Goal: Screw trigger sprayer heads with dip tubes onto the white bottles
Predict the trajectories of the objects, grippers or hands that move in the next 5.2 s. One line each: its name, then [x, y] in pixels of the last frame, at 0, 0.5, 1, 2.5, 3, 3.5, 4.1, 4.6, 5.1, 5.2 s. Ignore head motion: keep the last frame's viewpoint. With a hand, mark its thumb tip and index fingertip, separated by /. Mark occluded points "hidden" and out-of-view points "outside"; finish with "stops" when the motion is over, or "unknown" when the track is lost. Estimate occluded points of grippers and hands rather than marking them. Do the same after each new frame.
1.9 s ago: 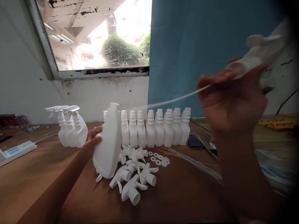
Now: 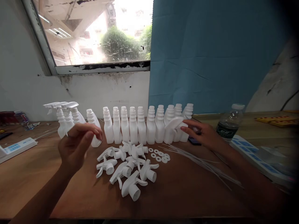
white trigger sprayer head: [175, 126] [172, 138] [168, 157] [133, 152] [135, 157] [134, 155] [127, 145] [124, 149] stops
thin metal hand tool: hidden hidden [195, 161] [167, 173] [167, 176] [162, 186] [172, 170] [155, 163] [150, 169] [150, 172]

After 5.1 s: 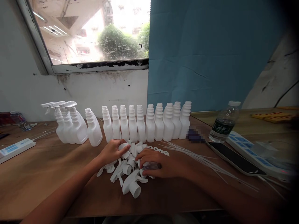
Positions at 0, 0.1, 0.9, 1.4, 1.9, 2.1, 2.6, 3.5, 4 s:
thin metal hand tool: [149, 166] [150, 169] [151, 171] [151, 167] [148, 167] [149, 168] [148, 169] [155, 171] [174, 152]
right hand: [144, 175]/[142, 171] [145, 178]/[141, 172] [145, 179]/[135, 169] [148, 178]/[134, 161] [144, 179]/[134, 162] [147, 182]/[135, 166] [141, 178]/[137, 168] [147, 171]/[145, 170] [164, 143]/[170, 154]

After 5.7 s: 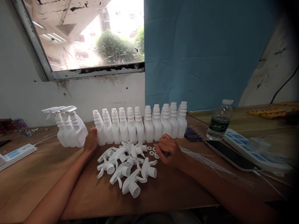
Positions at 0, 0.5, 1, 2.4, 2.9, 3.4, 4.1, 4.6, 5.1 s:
white plastic bottle: [79, 131] [80, 129] [82, 127] [118, 143] [96, 133] [86, 129] [91, 129] stops
white trigger sprayer head: [70, 110] [70, 109] [80, 106] [157, 152] [191, 139] [194, 141] [192, 141] [196, 150] [146, 164]
thin metal hand tool: [164, 152] [164, 153] [165, 152] [161, 144] [208, 133] [208, 138] [205, 138] [213, 140] [161, 167]
thin white dip tube: hidden hidden hidden hidden hidden [157, 98] [157, 101] [166, 99] [151, 139]
left hand: [96, 129]/[97, 130] [82, 129]/[72, 127] [85, 130]/[78, 127] [115, 149]/[120, 139] unknown
right hand: [156, 145]/[164, 156] [155, 145]/[164, 155] [156, 145]/[163, 155] [155, 152]/[150, 148] [183, 139]/[188, 132] [182, 140]/[190, 134] [182, 140]/[191, 134] [182, 146]/[195, 141] [154, 183]/[153, 169]

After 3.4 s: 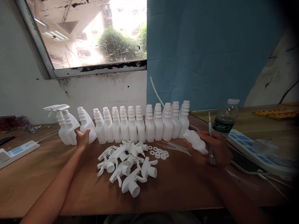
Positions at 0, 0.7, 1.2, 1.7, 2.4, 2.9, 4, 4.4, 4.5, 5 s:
white trigger sprayer head: [196, 141] [194, 141] [198, 151] [145, 168] [142, 173] [132, 158] [132, 155] [131, 155] [135, 158] [134, 165]
thin metal hand tool: [211, 138] [207, 138] [216, 141] [162, 167] [160, 174] [181, 153] [166, 177] [165, 178] [170, 174] [169, 175]
thin white dip tube: [159, 97] [158, 100] [167, 98] [152, 139] [183, 156] hidden hidden hidden hidden hidden
left hand: [89, 129]/[81, 127] [90, 130]/[88, 129] [95, 128]/[92, 128] [149, 171]/[152, 151] [150, 176]/[143, 170] [141, 157]/[135, 155] [137, 148]/[135, 152] [137, 148]/[135, 152] [141, 152]/[138, 155] [141, 153]/[136, 162]
right hand: [184, 140]/[192, 134] [184, 140]/[193, 134] [183, 146]/[197, 141] [154, 183]/[153, 169] [154, 175]/[152, 176] [167, 148]/[174, 152] [157, 174]/[150, 174] [155, 174]/[151, 175] [157, 170]/[158, 178] [158, 172]/[155, 176]

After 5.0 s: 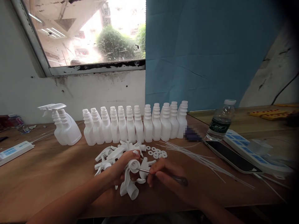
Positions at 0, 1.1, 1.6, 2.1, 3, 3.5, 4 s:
white plastic bottle: [71, 129] [71, 129] [71, 129] [71, 129] [70, 128] [70, 128] [68, 121]
white trigger sprayer head: [132, 166] [125, 154] [120, 163] stops
white trigger sprayer head: [57, 107] [57, 107] [57, 107] [57, 107] [57, 107] [57, 107] [62, 93]
thin metal hand tool: [167, 176] [174, 159] hidden hidden hidden hidden [201, 149]
left hand: [140, 153]/[135, 162] [132, 150]/[126, 155] [89, 128]/[88, 125] [69, 128]/[59, 125] [75, 132]/[63, 129] [74, 133]/[62, 134] [68, 128]/[54, 126]
right hand: [156, 173]/[153, 177] [163, 154]/[156, 150] unknown

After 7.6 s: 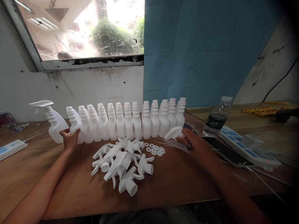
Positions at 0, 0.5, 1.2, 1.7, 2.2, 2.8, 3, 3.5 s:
white trigger sprayer head: [174, 133] [181, 132] [139, 147] [131, 147] [131, 149] [133, 150] [133, 150] [137, 161]
thin metal hand tool: [187, 142] [194, 143] [161, 161] [169, 165] [169, 167] [171, 165] [171, 162] [175, 167]
left hand: [80, 130]/[69, 129] [74, 127]/[70, 127] [142, 150]/[142, 147] [133, 141]/[134, 146] [134, 143]/[131, 149] [137, 146]/[135, 150] [137, 147]/[134, 150] [143, 159]/[139, 158]
right hand: [181, 138]/[176, 131] [184, 137]/[183, 131] [151, 157]/[147, 140] [154, 159]/[153, 156] [154, 163]/[150, 161] [155, 157]/[155, 161] [156, 153]/[156, 160] [157, 159]/[162, 170]

